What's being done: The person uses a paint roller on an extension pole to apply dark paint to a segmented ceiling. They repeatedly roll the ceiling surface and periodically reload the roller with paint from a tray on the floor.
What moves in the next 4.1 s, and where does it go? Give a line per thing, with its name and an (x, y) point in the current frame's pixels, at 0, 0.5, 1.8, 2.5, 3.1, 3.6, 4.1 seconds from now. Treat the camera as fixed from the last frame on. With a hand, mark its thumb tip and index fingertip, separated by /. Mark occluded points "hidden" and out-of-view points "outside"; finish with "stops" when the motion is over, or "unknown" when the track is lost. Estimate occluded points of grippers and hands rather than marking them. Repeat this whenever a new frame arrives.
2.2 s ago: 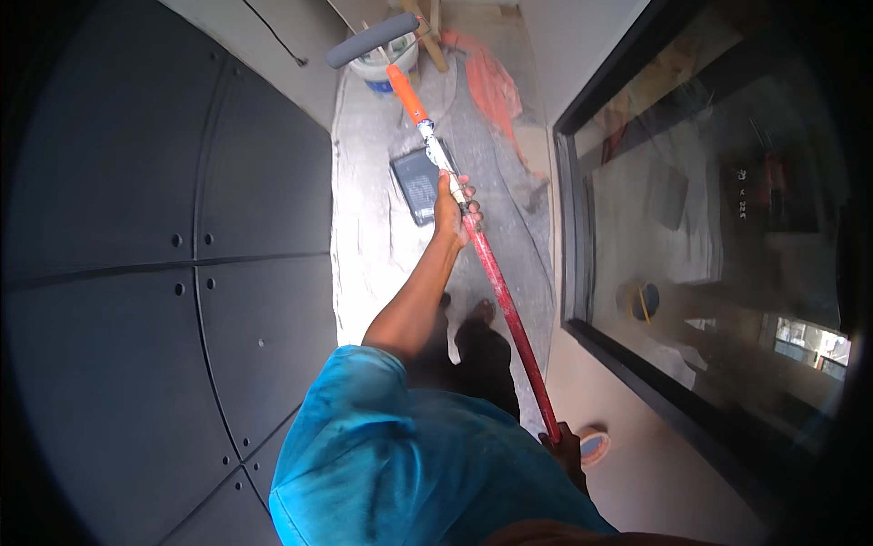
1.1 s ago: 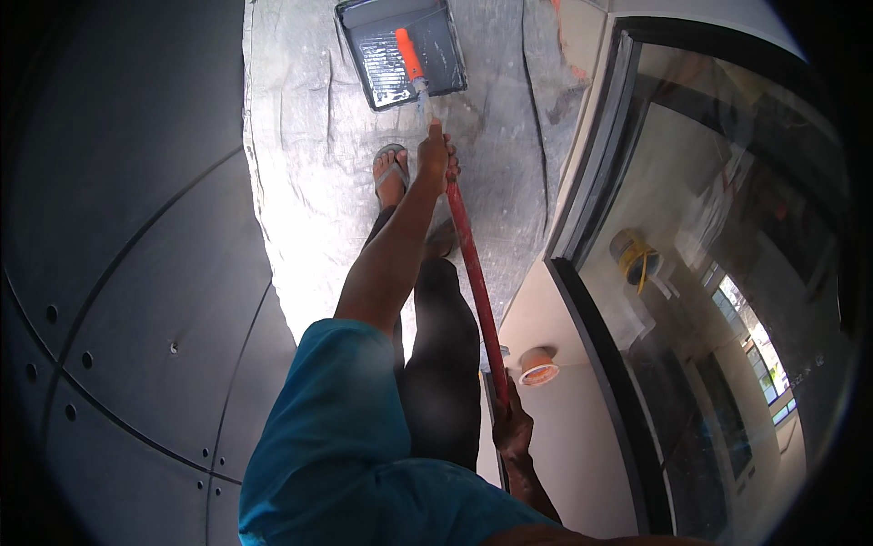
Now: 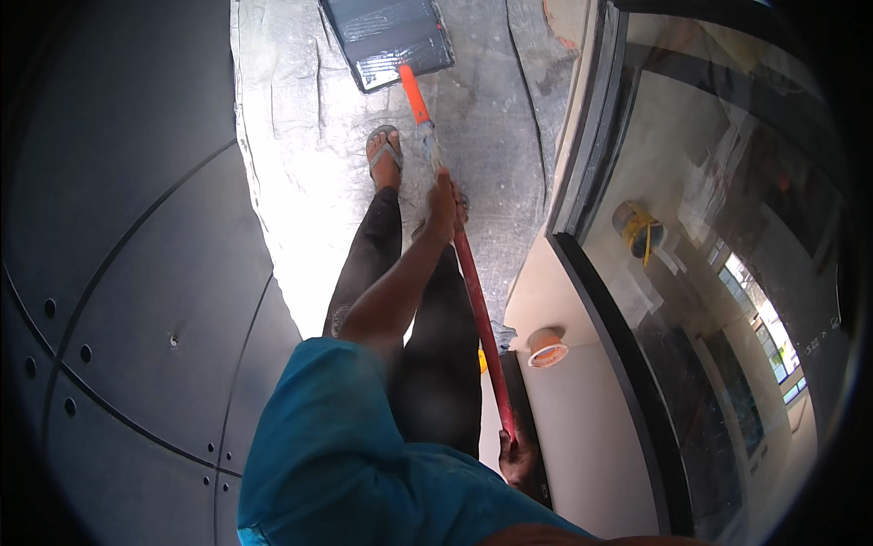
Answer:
paint roller on red extension pole: (462, 248) (454, 228) (465, 223) (450, 249) (427, 234) (419, 245) (408, 122)
left hand: (442, 165)/(454, 186) (435, 147)/(447, 170) (432, 130)/(455, 148) (431, 155)/(442, 175) (412, 153)/(418, 169) (398, 142)/(407, 163) unknown
right hand: (499, 431)/(515, 411) (494, 422)/(511, 399) (495, 419)/(513, 403) (487, 435)/(504, 417) (478, 424)/(486, 404) (464, 390)/(472, 386) (429, 308)/(447, 282)

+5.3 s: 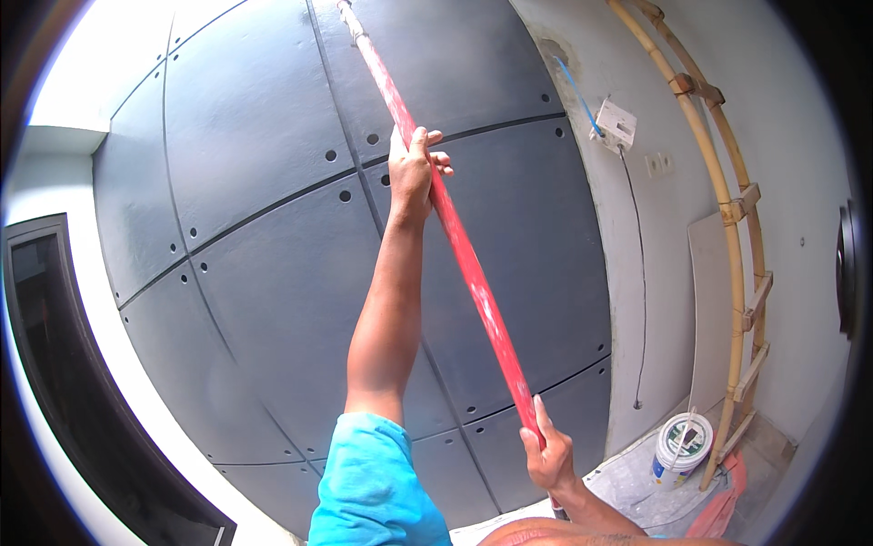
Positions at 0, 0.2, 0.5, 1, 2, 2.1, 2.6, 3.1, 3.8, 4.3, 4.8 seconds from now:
paint roller on red extension pole: (396, 105) (382, 95) (366, 81) (372, 78) (397, 130) (399, 137) (461, 263) (508, 397) (516, 388) (461, 244) (413, 123)
left hand: (417, 130)/(416, 124) (412, 130)/(410, 121) (405, 128)/(400, 117) (411, 129)/(396, 116) (410, 132)/(410, 127) (412, 136)/(412, 132) (444, 224)/(417, 214) (493, 359)/(465, 330) (498, 352)/(475, 322) (455, 222)/(425, 207) (442, 153)/(421, 140)
right hand: (525, 433)/(537, 399) (499, 386)/(511, 347) (478, 342)/(490, 302) (472, 328)/(484, 289) (504, 441)/(519, 409) (512, 470)/(527, 440) outside/(558, 537) outside outside outside/(574, 533) (542, 460)/(564, 415)

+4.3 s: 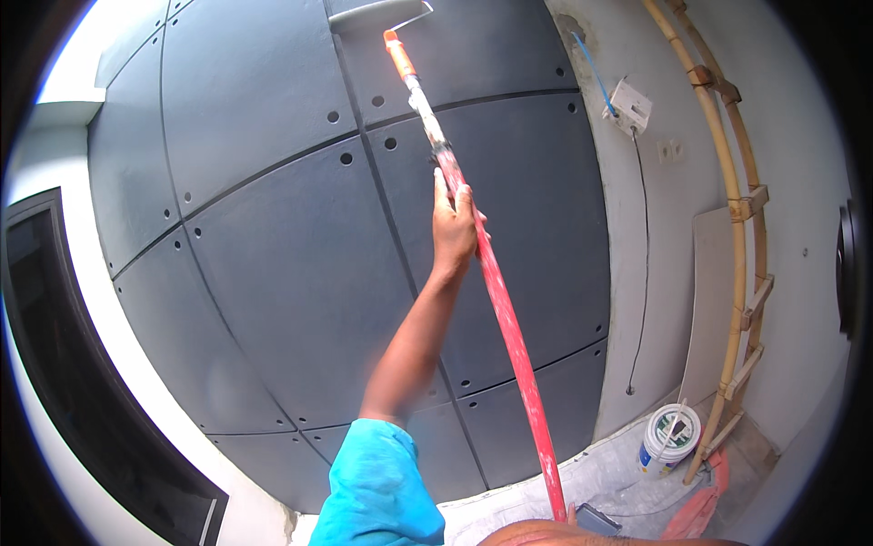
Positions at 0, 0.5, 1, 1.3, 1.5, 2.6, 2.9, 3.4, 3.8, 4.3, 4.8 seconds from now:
paint roller on red extension pole: (471, 212) (436, 82) (413, 30) (405, 35) (387, 37) (391, 55) (393, 46) (388, 28) (381, 33) (399, 85) (409, 107)
left hand: (467, 188)/(435, 171) (461, 116)/(438, 102) (450, 77)/(437, 69) (437, 91)/(438, 82) (434, 84)/(424, 79) (437, 106)/(423, 98) (436, 103)/(407, 89) (431, 82)/(389, 66) (412, 82)/(375, 68) (457, 207)/(413, 173) (479, 253)/(432, 217)
right hand: (550, 534)/(565, 512) (545, 437)/(569, 392) (527, 342)/(550, 289) (524, 391)/(543, 342) (527, 445)/(534, 395) (509, 426)/(522, 394) (509, 406)/(522, 367) (503, 357)/(515, 310) (475, 363)/(489, 314) (501, 454)/(514, 422) (516, 474)/(531, 448)

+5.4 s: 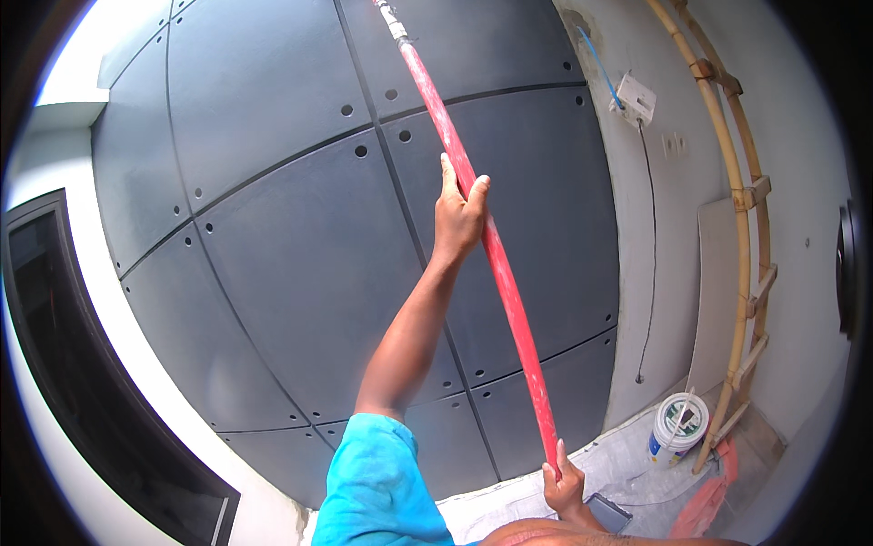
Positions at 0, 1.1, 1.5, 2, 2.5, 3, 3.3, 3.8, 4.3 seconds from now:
paint roller on red extension pole: (436, 109) (529, 372) (515, 316) (380, 96) (345, 79) stops
left hand: (481, 178)/(438, 158) (529, 341)/(497, 314) (516, 284)/(480, 248) (414, 124)/(400, 108) (373, 94)/(366, 86) (368, 92)/(361, 84) (371, 92)/(357, 82) (369, 91)/(356, 82) (376, 92)/(365, 83)
right hand: (542, 468)/(559, 440) (558, 544)/(565, 538) (550, 534)/(556, 529) (534, 456)/(545, 437) (508, 413)/(518, 388) (504, 404)/(515, 379) (506, 407)/(518, 381) (505, 407)/(517, 380) (506, 412)/(518, 389)

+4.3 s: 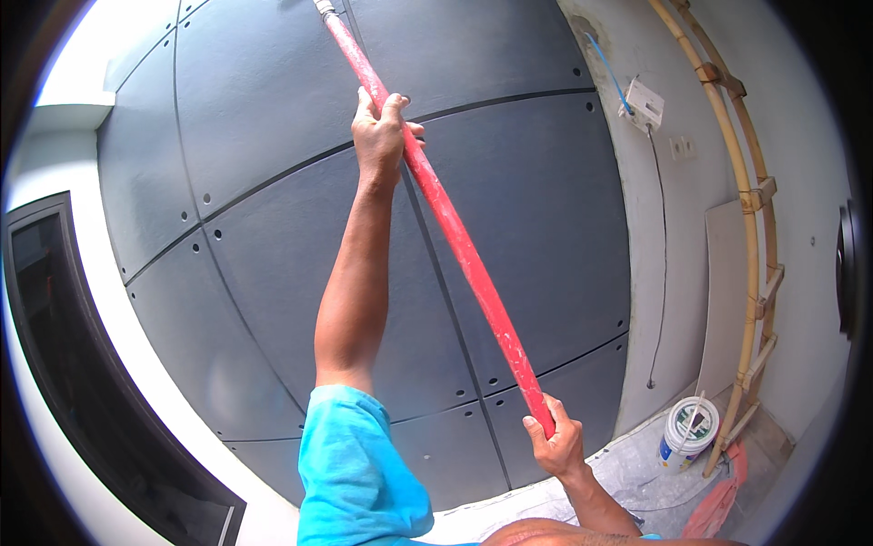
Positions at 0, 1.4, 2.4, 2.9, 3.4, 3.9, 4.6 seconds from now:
paint roller on red extension pole: (368, 76) (364, 99) (473, 92) (569, 48) (568, 36) (556, 36) (567, 100)
left hand: (396, 97)/(383, 88) (384, 121)/(379, 110) (477, 130)/(524, 130) (572, 83)/(582, 96) (581, 85)/(582, 93) (565, 80)/(570, 92) (570, 100)/(559, 103)
right hand: (527, 417)/(538, 393) (517, 443)/(531, 412) (579, 479)/(601, 440) (663, 397)/(661, 364) (655, 318)/(649, 290) (644, 301)/(636, 277) (647, 412)/(647, 387)

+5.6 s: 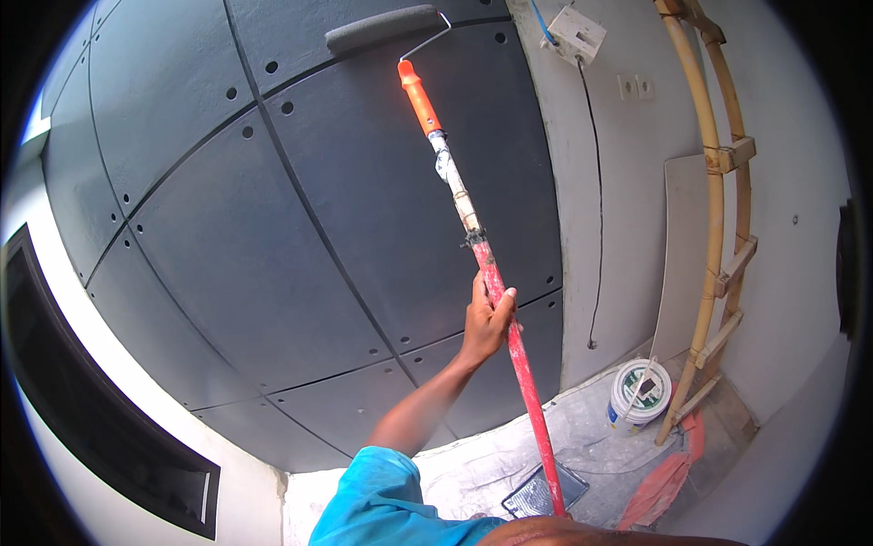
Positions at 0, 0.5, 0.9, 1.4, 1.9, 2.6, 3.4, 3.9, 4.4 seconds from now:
paint roller on red extension pole: (498, 298) (502, 295) (508, 299) (484, 292) (417, 104) (330, 1) (418, 20) outside outside
left hand: (511, 291)/(494, 265) (515, 284)/(496, 258) (523, 295)/(499, 264) (498, 283)/(475, 254) (440, 105)/(413, 84) (396, 36)/(387, 29) (455, 128)/(484, 128) (437, 43)/(469, 53) outside/(452, 8)
right hand: (549, 517)/(555, 513) (556, 517)/(564, 514) (563, 521)/(571, 518) (553, 498)/(560, 495) (524, 464)/(535, 462) (456, 315)/(478, 316) (518, 440)/(539, 424) (541, 410)/(561, 380) (559, 339)/(574, 294)

